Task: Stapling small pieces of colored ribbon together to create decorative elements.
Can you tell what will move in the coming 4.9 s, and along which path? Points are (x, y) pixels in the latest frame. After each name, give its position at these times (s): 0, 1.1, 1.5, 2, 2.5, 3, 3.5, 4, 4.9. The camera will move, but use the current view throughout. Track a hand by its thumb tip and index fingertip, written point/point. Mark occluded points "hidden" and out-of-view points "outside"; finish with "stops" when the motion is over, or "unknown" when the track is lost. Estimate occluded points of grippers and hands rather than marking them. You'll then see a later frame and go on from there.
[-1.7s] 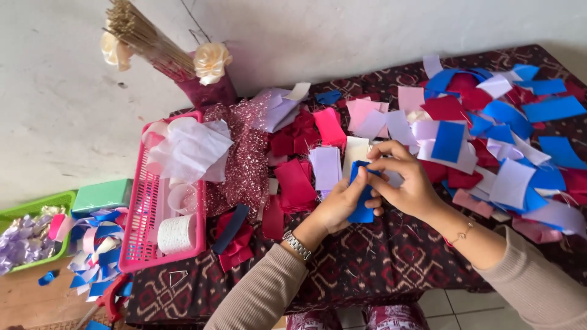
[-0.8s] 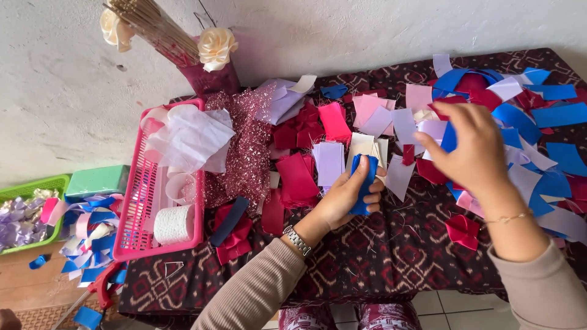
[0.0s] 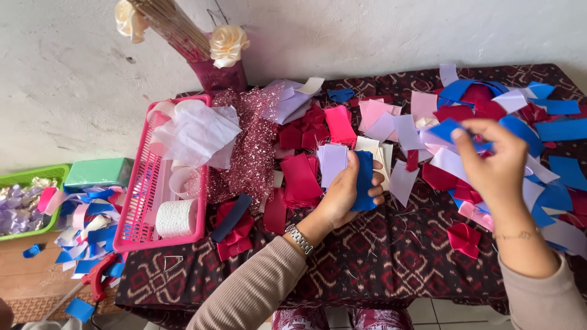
stack of blue ribbon pieces: (363, 182) (365, 182) (364, 182) (364, 183) (365, 184) (365, 183) (366, 184) (364, 181) (370, 192)
blue ribbon piece: (451, 133) (368, 190) hidden hidden hidden hidden hidden hidden hidden
blue ribbon piece: hidden hidden hidden hidden (455, 132) (454, 132) (466, 116) (402, 152) hidden
bunch of mixed colored ribbon pieces: hidden hidden (512, 201) (509, 147) (478, 159) hidden hidden hidden hidden
left hand: (351, 150)/(381, 168) (370, 158)/(376, 169) (367, 161)/(382, 172) (367, 162)/(383, 172) (369, 162)/(384, 173) (369, 163)/(385, 173) (370, 162)/(385, 173) (369, 160)/(384, 168) (391, 182)/(390, 182)
right hand: (457, 132)/(458, 126) (369, 180)/(384, 185) (472, 190)/(501, 127) (502, 143)/(517, 117) (541, 108)/(531, 105) (443, 145)/(464, 112) (476, 116)/(479, 115) (405, 160)/(412, 173) (354, 217)/(361, 161)

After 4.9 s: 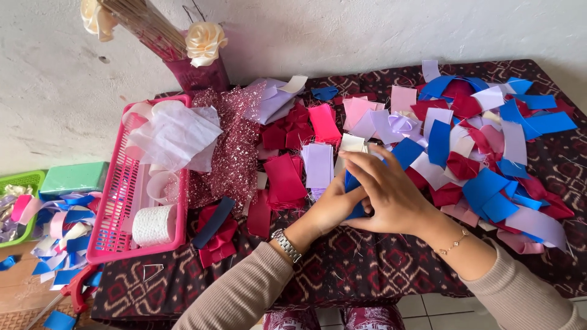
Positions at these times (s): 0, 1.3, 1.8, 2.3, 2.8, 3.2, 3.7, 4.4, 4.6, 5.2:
stack of blue ribbon pieces: (354, 192) (354, 190) (352, 192) (351, 194) (349, 191) (344, 179) (346, 181) (343, 185) stops
blue ribbon piece: (438, 143) (438, 143) (438, 143) (437, 145) (427, 124) (358, 161) (345, 167) hidden hidden hidden
blue ribbon piece: (406, 152) (406, 152) (406, 152) (406, 152) (406, 152) (406, 152) (406, 152) (395, 169) (395, 169) (404, 146)
left hand: (375, 181)/(374, 182) (346, 157)/(376, 183) (355, 162)/(376, 192) (368, 170)/(368, 188) (364, 167)/(364, 184) (371, 177)/(361, 167) (372, 173)/(371, 161) (346, 157)/(362, 171) stops
right hand: (339, 218)/(343, 162) (342, 218)/(358, 146) (343, 220)/(355, 152) (425, 157)/(439, 136) (433, 133)/(436, 137) (365, 174)/(378, 180) (353, 189)/(352, 195) (401, 166)/(399, 155) (405, 168)/(392, 158) (413, 147)/(408, 131)

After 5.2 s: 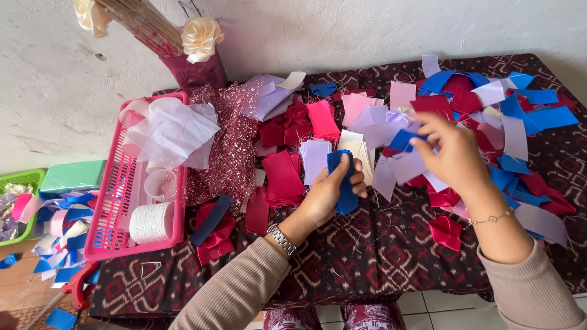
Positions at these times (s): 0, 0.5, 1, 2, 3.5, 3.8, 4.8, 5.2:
blue ribbon piece: (404, 140) (452, 100) (450, 106) (383, 154) hidden hidden hidden hidden
blue ribbon piece: hidden hidden hidden hidden (488, 118) (393, 151) stops
bunch of blue and red ribbon pieces: hidden hidden hidden hidden hidden (514, 195) (513, 121) (461, 137)
right hand: (413, 142)/(408, 125) (459, 110)/(458, 111) (463, 111)/(467, 110) (404, 150)/(395, 156) (485, 125)/(509, 116) (478, 189)/(504, 123) (497, 116)/(489, 81) (467, 86)/(455, 53)

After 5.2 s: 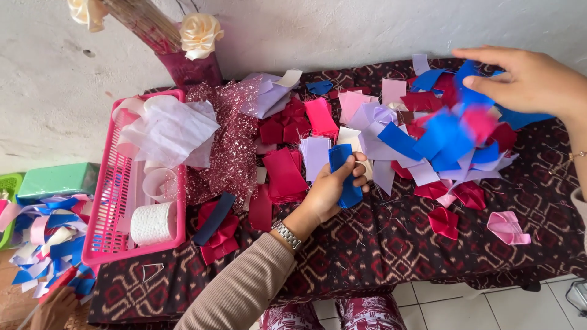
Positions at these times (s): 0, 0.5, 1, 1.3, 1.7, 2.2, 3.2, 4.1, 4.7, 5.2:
stack of blue ribbon pieces: (346, 176) (344, 174) (337, 168) (335, 165) (336, 165) (338, 166) (345, 180) (345, 176) (337, 168) (340, 166)
blue ribbon piece: (400, 141) (403, 139) (431, 102) (444, 95) (449, 102) (413, 112) (346, 178) hidden hidden hidden
blue ribbon piece: hidden hidden hidden hidden hidden hidden (418, 116) (419, 117) (402, 110) (355, 164)
bunch of blue and red ribbon pieces: (461, 130) (459, 155) hidden hidden hidden hidden hidden hidden hidden hidden
left hand: (353, 156)/(365, 159) (351, 152)/(363, 156) (336, 143)/(355, 153) (330, 138)/(352, 148) (331, 139)/(356, 149) (332, 138)/(360, 150) (366, 162)/(369, 168) (359, 155)/(361, 163) (339, 143)/(351, 148) (330, 138)/(355, 135)
right hand: (467, 81)/(454, 51) (403, 138)/(406, 117) (429, 95)/(441, 118) (442, 90)/(456, 119) (455, 91)/(492, 70) (421, 111)/(431, 115) (346, 198)/(341, 141) (425, 129)/(429, 114) (399, 116)/(414, 126) (350, 164)/(345, 159)

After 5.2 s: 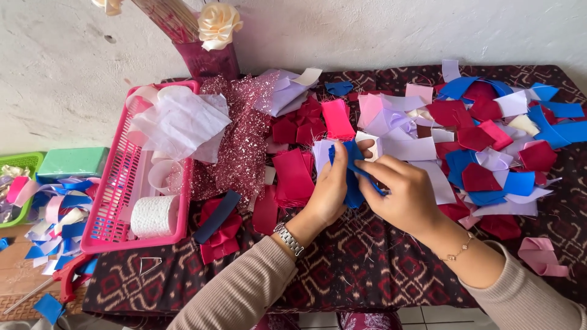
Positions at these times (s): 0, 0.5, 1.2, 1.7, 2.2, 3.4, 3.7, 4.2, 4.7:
stack of blue ribbon pieces: (349, 174) (350, 175) (353, 180) (354, 181) (358, 188) (358, 187) (356, 186) (353, 174) (351, 175)
blue ribbon piece: (366, 174) (355, 179) hidden hidden hidden hidden hidden hidden hidden
blue ribbon piece: (459, 167) (459, 167) (469, 143) (479, 109) (367, 198) hidden hidden hidden hidden
blue ribbon piece: hidden hidden hidden (438, 115) (438, 115) (438, 115) (442, 115) (384, 137) (352, 173)
left hand: (342, 143)/(369, 142) (344, 146)/(367, 155) (353, 148)/(371, 162) (357, 150)/(374, 163) (359, 148)/(390, 172) (375, 159)/(377, 180) (372, 158)/(376, 178) (334, 138)/(375, 156) (332, 143)/(374, 149)
right hand: (360, 173)/(356, 168) (468, 130)/(461, 128) (490, 128)/(486, 125) (522, 96)/(519, 89) (390, 175)/(383, 171) (449, 129)/(446, 99) (460, 126)/(454, 122) (405, 151)/(405, 152) (358, 182)/(356, 180)

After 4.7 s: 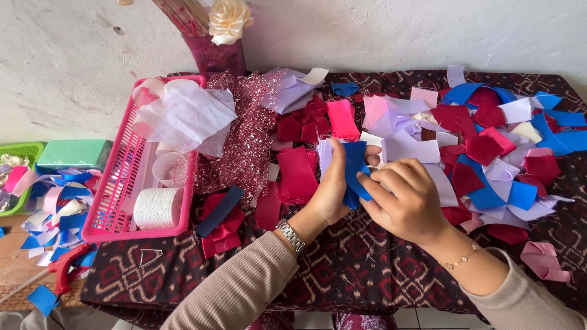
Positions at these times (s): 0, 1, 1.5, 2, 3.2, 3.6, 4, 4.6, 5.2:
stack of blue ribbon pieces: (355, 174) (357, 179) (359, 180) (363, 181) (367, 188) (364, 187) (363, 187) (362, 185) (369, 192)
blue ribbon piece: (481, 185) (467, 158) (498, 134) (417, 179) (368, 184) hidden hidden hidden hidden
blue ribbon piece: (522, 195) (522, 195) (522, 195) (522, 195) hidden (505, 198) (504, 193) (491, 141) (377, 193)
left hand: (337, 142)/(378, 149) (335, 137)/(371, 169) (339, 138)/(374, 170) (337, 140)/(384, 172) (389, 171)/(384, 187) (384, 164)/(381, 182) (382, 163)/(382, 181) (370, 153)/(382, 178) (373, 152)/(393, 179)
right hand: (362, 182)/(360, 179) (451, 159)/(486, 164) (496, 113)/(501, 131) (411, 166)/(422, 156) (443, 136)/(456, 137) (483, 181)/(483, 161) (493, 176)/(494, 171) (519, 115)/(528, 107) (385, 169)/(389, 160)

